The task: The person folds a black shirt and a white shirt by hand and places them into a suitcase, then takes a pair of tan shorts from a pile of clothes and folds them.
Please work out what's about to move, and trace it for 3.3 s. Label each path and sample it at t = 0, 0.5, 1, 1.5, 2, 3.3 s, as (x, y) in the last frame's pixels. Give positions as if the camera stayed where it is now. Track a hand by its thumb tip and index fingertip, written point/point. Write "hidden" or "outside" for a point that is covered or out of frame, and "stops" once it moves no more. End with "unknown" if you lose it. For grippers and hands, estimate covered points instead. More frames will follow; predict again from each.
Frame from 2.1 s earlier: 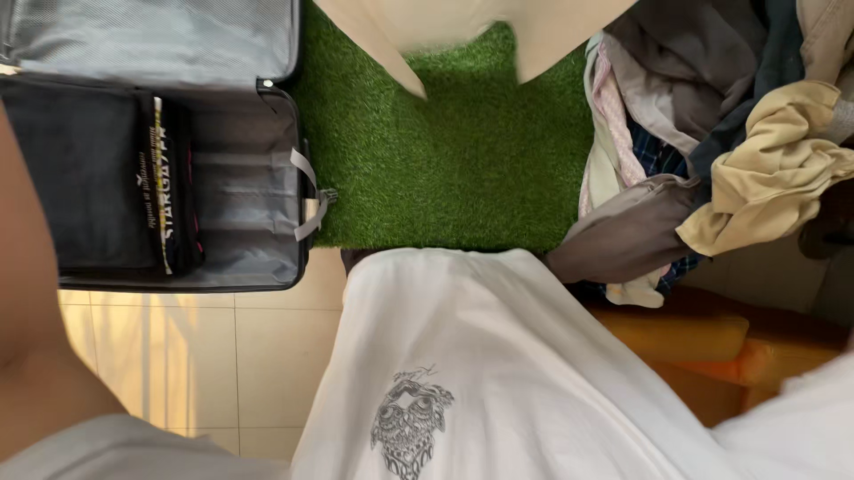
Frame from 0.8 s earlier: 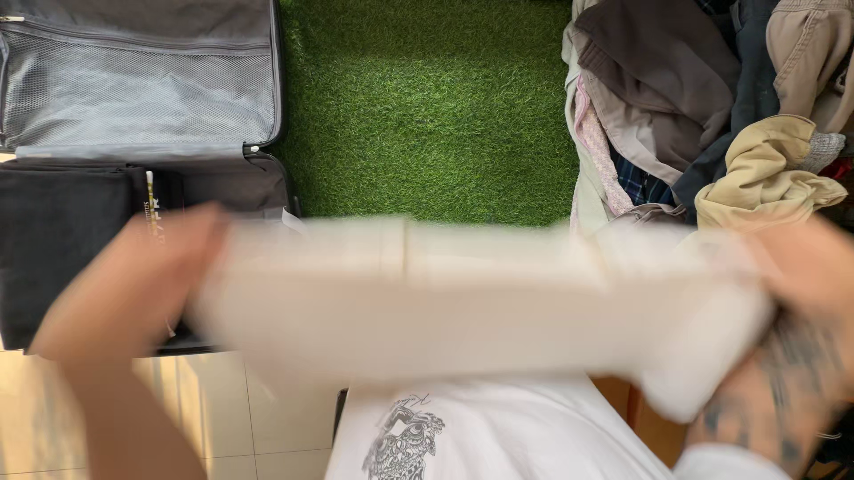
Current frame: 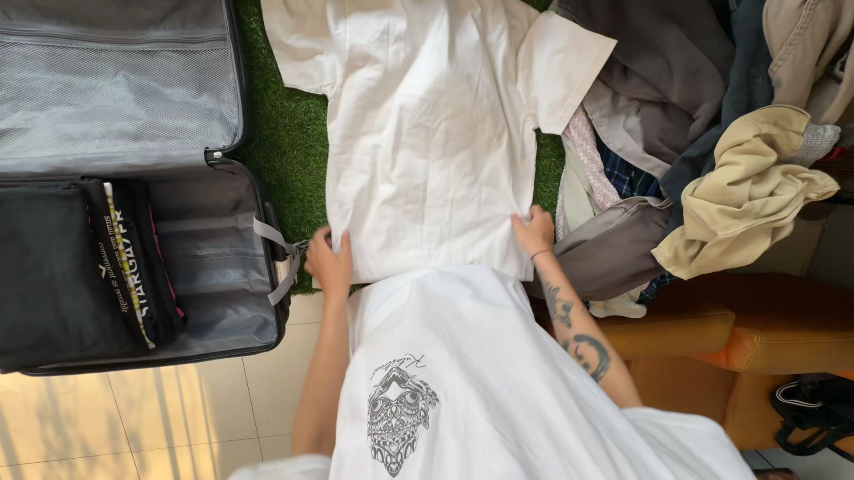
white t-shirt: (432, 127) (435, 99) (424, 95) (429, 105) (423, 98) (421, 123)
left hand: (350, 234)/(327, 226) (342, 48)/(320, 18) (310, 60)/(292, 41) outside outside (344, 241)/(341, 235)
right hand: (511, 212)/(530, 203) (525, 64)/(548, 65) (529, 39)/(543, 31) outside outside (546, 201)/(535, 197)

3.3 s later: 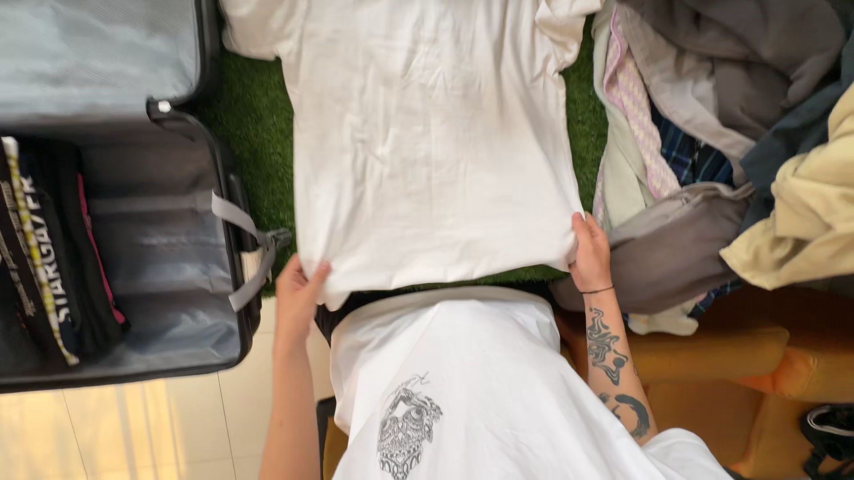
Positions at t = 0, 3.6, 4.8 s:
white t-shirt: (431, 120) (442, 131) (469, 86)
left hand: (329, 262)/(326, 254) (378, 92)/(371, 53) outside
right hand: (580, 221)/(565, 216) (459, 14)/(469, 3) (411, 55)/(413, 16)

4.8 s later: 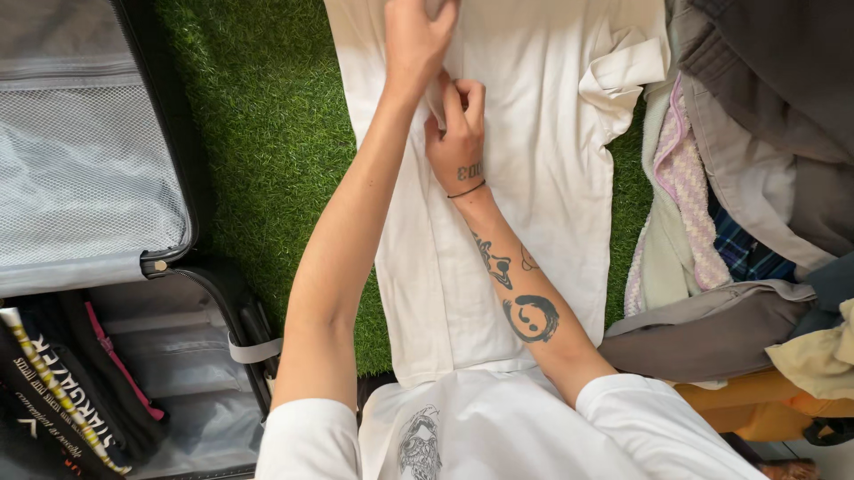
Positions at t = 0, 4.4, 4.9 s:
white t-shirt: (514, 153) (459, 226) (475, 212)
right hand: (438, 115)/(441, 74) (451, 140)/(454, 126) (518, 147)/(530, 136)

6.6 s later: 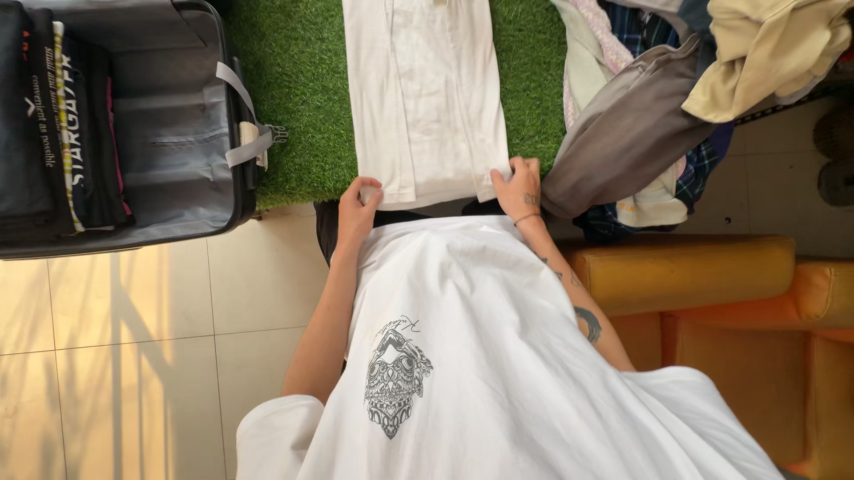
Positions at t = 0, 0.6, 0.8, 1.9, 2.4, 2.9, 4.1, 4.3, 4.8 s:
white t-shirt: (424, 67) (431, 43) (429, 40) outside outside outside (423, 11) stops
left hand: (379, 194)/(376, 186) (365, 195)/(376, 174) (364, 186)/(374, 174) (360, 8)/(359, 13) (374, 73)/(351, 56) (371, 97)/(350, 69) (362, 91)/(352, 93) (369, 67)/(356, 66) (366, 28)/(363, 28)
right hand: (496, 173)/(513, 164) (519, 180)/(507, 161) (521, 174)/(512, 163) (494, 1)/(494, 3) (488, 54)/(502, 47) (490, 91)/(499, 83) (500, 72)/(506, 78) (497, 50)/(509, 53) (495, 26)/(502, 29)

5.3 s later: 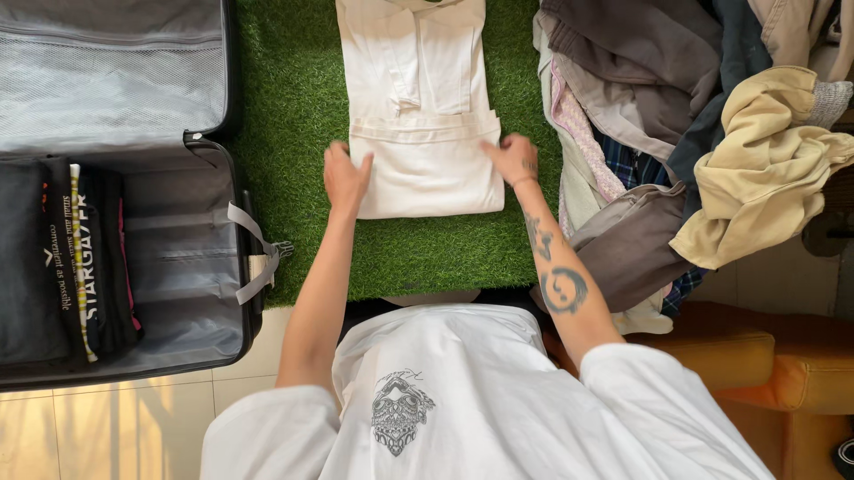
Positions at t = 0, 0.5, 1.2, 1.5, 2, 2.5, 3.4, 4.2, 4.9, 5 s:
white t-shirt: (420, 115) (426, 174) (425, 194) (424, 192) (423, 190) (430, 184) (430, 196) (429, 198) (434, 185) (433, 184)
left hand: (366, 154)/(347, 151) (371, 253)/(360, 259) (366, 224)/(356, 211) (358, 215)/(352, 208) (408, 239)/(399, 212) (389, 214)/(373, 181) (423, 260)/(407, 230) (426, 244)/(425, 227) (505, 194)/(501, 189) (505, 194)/(501, 189)
right hand: (486, 142)/(503, 144) (488, 245)/(501, 247) (492, 206)/(499, 206) (487, 206)/(499, 205) (445, 240)/(458, 210) (471, 207)/(487, 168) (448, 254)/(465, 220) (524, 247)/(528, 236) (515, 279)/(520, 281) (515, 278)/(520, 280)

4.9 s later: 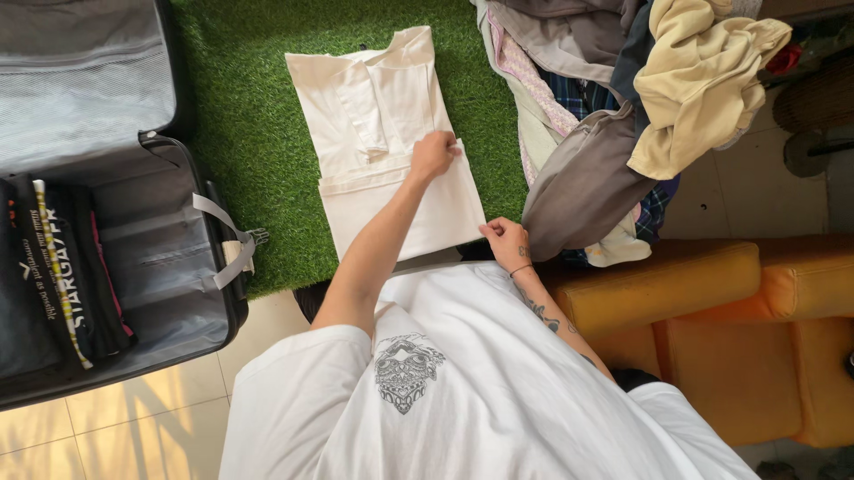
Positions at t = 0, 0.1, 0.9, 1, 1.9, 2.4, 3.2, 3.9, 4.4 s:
left hand: (458, 148)/(454, 145) (459, 149)/(454, 145) (466, 152)/(458, 148) (470, 160)/(463, 150) (470, 157)/(468, 150) (358, 237)/(331, 229) (378, 206)/(347, 179) (396, 221)/(375, 191) (395, 246)/(352, 200)
right hand: (480, 226)/(487, 228) (481, 225)/(486, 227) (482, 222)/(484, 228) (478, 221)/(485, 227) (488, 216)/(486, 224) (459, 178)/(471, 172) (422, 190)/(432, 151) (410, 200)/(412, 164) (380, 241)/(375, 200)

